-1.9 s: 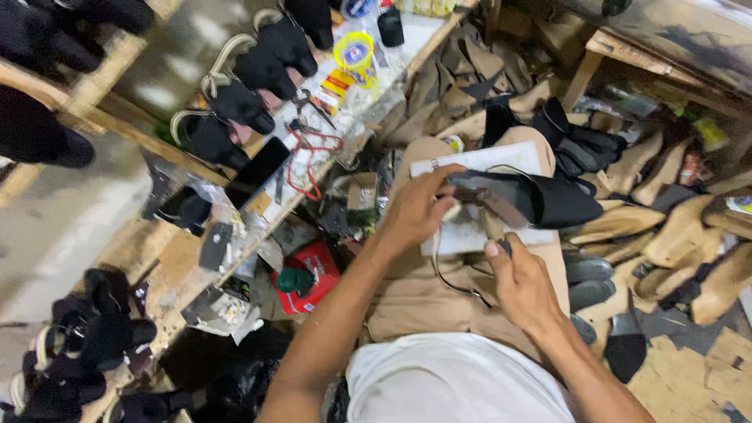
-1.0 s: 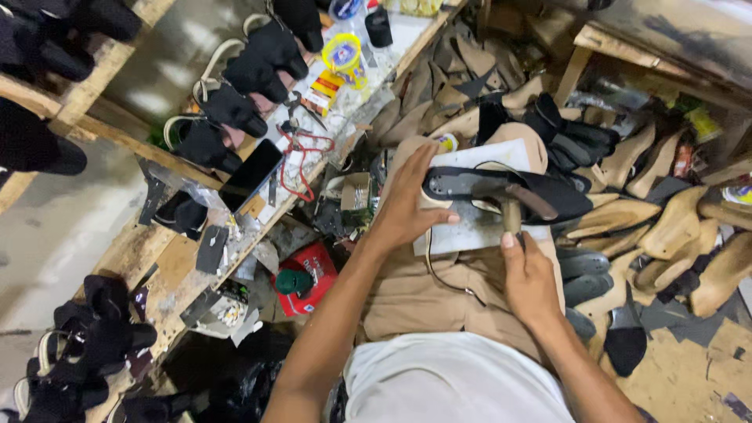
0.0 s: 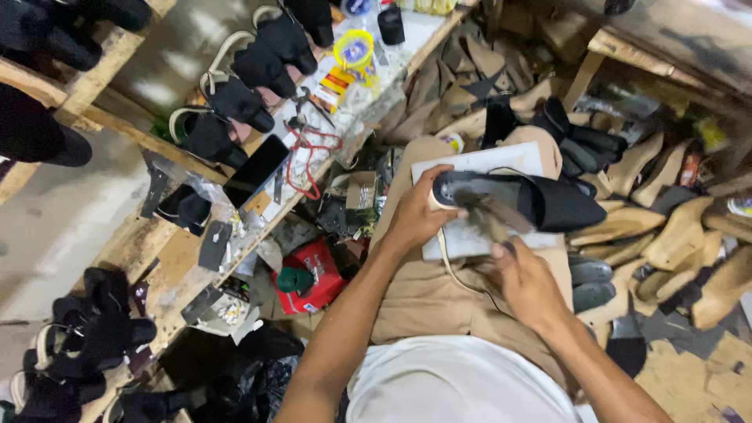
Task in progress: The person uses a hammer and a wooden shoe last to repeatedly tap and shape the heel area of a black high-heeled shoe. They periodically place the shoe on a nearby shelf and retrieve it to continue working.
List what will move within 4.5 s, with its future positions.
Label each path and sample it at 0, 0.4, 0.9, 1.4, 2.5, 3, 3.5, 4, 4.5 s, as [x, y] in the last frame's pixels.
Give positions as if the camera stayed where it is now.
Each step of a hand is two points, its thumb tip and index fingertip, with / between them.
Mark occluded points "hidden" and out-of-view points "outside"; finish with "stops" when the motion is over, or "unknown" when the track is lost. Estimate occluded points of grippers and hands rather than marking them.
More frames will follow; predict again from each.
hammer with black-wrapped handle: [496, 229] [501, 227] [590, 247] [568, 241] [517, 216] [539, 219] [568, 241] [530, 233] [526, 222]
left hand: [463, 215]/[448, 167] [471, 217]/[450, 159] [363, 192]/[363, 192] [364, 195]/[362, 198] [364, 188]/[362, 190] [367, 185]/[366, 187] [366, 188]/[365, 187] [366, 179]/[358, 178] [348, 213]/[350, 211]
right hand: [506, 246]/[510, 237] [497, 248]/[499, 247] [578, 267]/[556, 279] [560, 262]/[538, 282] [516, 238]/[512, 247] [533, 241]/[521, 259] [563, 256]/[539, 272] [527, 253]/[524, 263] [516, 243]/[510, 253]

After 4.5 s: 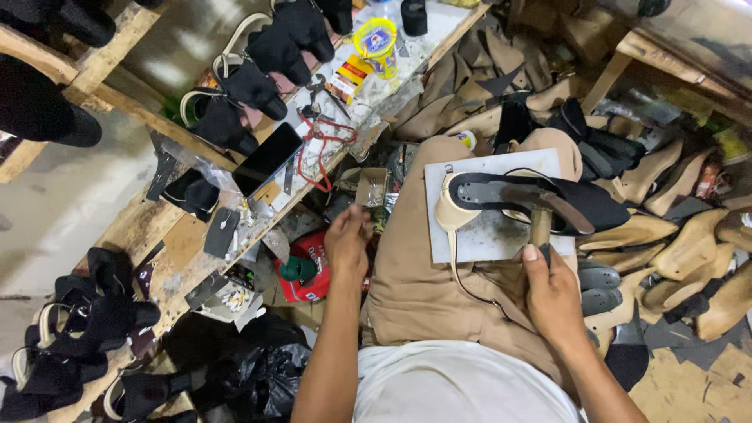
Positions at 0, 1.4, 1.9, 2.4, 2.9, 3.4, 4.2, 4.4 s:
hammer with black-wrapped handle: [541, 228] [559, 218] [551, 165] [662, 202] [545, 199] [736, 304] [528, 223] [522, 231]
black high-heeled shoe with ankle strap: [535, 202] [529, 202] [518, 198] [537, 201] [534, 201] [535, 201] stops
left hand: [357, 207]/[358, 205] [474, 192]/[476, 168] [476, 189]/[466, 168] [474, 192]/[464, 172] [476, 200]/[453, 155] [474, 227]/[467, 158] [483, 184]/[475, 176] [483, 188]/[477, 178]
right hand: [529, 249]/[522, 258] [547, 250]/[546, 252] [566, 202]/[571, 185] [593, 206]/[576, 216] [541, 229]/[530, 250] [690, 290]/[709, 298] [522, 249]/[523, 246] [519, 258]/[520, 249]

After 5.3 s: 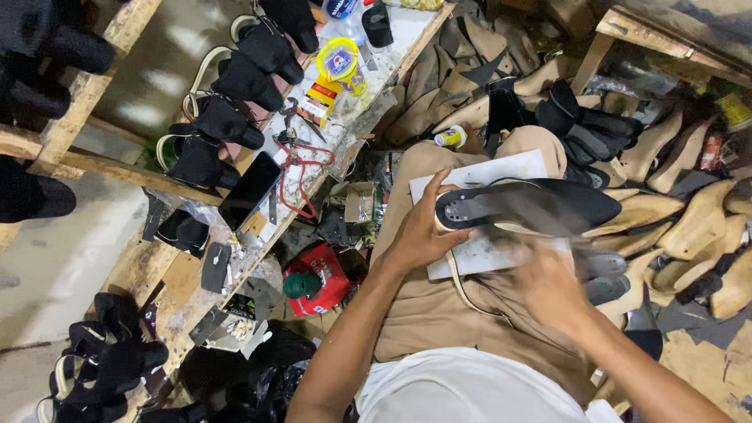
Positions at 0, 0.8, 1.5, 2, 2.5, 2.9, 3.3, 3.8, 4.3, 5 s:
hammer with black-wrapped handle: [517, 247] [448, 328] stops
black high-heeled shoe with ankle strap: [526, 207] [512, 199] [499, 223] [493, 223] [494, 205] [505, 207] [491, 204] [495, 219] [500, 225] [490, 222]
left hand: [470, 240]/[444, 171] [436, 207]/[412, 161] [429, 259]/[415, 227] [452, 279]/[451, 277] [440, 200]/[421, 178] [426, 234]/[431, 174] [448, 237]/[437, 181] [436, 223]/[443, 230] [440, 241]/[448, 245] [446, 269]/[422, 209]
right hand: [523, 244]/[532, 228] [478, 245]/[484, 211] [461, 256]/[459, 204] [478, 240]/[441, 204] [449, 202]/[450, 177] [461, 267]/[444, 250] [500, 201]/[487, 193] [477, 235]/[473, 250] [481, 229]/[484, 248] [577, 191]/[573, 179]

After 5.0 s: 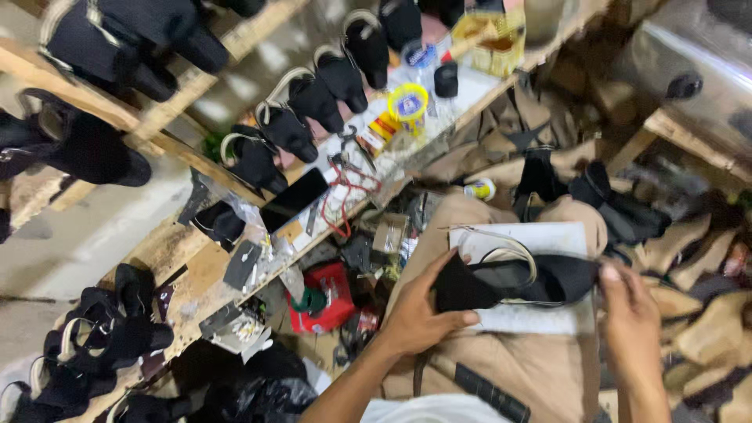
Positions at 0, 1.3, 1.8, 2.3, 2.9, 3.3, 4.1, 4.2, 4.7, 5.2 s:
hammer with black-wrapped handle: [461, 376] [461, 376] [461, 376] [461, 376] [461, 376] [461, 376] [529, 300] [524, 317] [457, 370] [457, 370]
black high-heeled shoe with ankle strap: [517, 280] outside hidden hidden hidden hidden hidden hidden hidden hidden
black high-heeled shoe with ankle strap: hidden outside outside outside outside [320, 210] [556, 270] [554, 269] [551, 265] [544, 273]
left hand: [470, 316]/[454, 253] outside unknown

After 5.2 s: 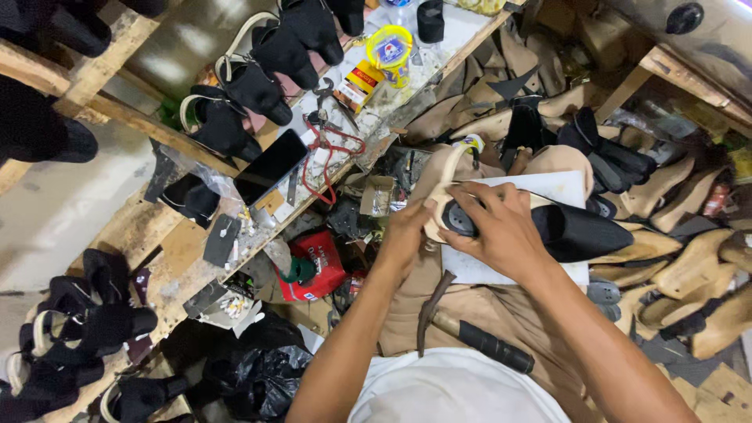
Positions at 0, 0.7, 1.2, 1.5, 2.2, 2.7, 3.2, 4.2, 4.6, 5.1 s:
hammer with black-wrapped handle: [461, 331] [461, 331] [461, 331] [461, 331] [461, 331] [461, 331] [471, 325] [490, 312] [553, 274] [550, 257]
black high-heeled shoe with ankle strap: [535, 227] [561, 220] [553, 232] [560, 223] [573, 213] [555, 220] [493, 216] [531, 215] [540, 218] [549, 222]
left hand: [433, 206]/[445, 199] [400, 176]/[400, 167] [392, 199]/[393, 189] [408, 203]/[408, 203] [410, 200]/[411, 201] [409, 196]/[408, 197] [365, 199]/[371, 186] [460, 214]/[462, 197] [468, 214]/[461, 195] [470, 216]/[455, 192]
right hand: [449, 239]/[454, 192] [473, 239]/[473, 184] [564, 215]/[563, 208] [542, 211]/[541, 206] [558, 204]/[555, 201] [538, 209]/[540, 201] unknown

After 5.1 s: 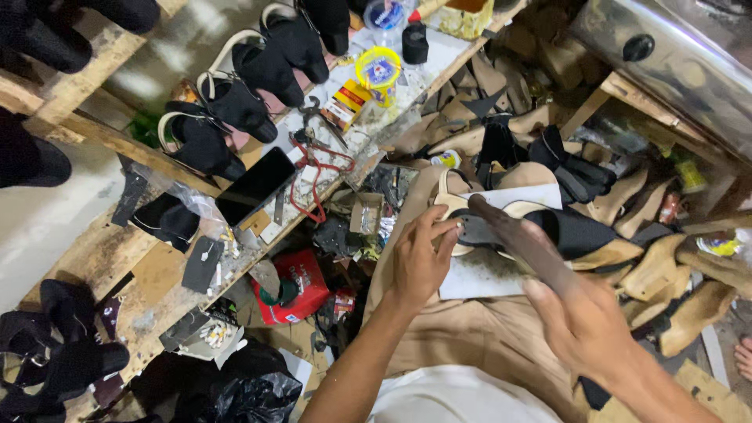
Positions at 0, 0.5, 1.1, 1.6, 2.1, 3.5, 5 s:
hammer with black-wrapped handle: [543, 268] [525, 264] [652, 313] [496, 258] [437, 354] [431, 352] [495, 273]
left hand: [458, 230]/[443, 207] [470, 255]/[446, 196] [468, 254]/[446, 200] [471, 259]/[448, 201] [372, 204]/[372, 204] [354, 233]/[362, 233] [457, 238]/[457, 209]
right hand: [525, 280]/[524, 231] [535, 288]/[529, 277] [527, 281]/[519, 270] [510, 283]/[508, 270] [457, 371]/[467, 346] [437, 364]/[440, 343] [510, 310]/[510, 284]

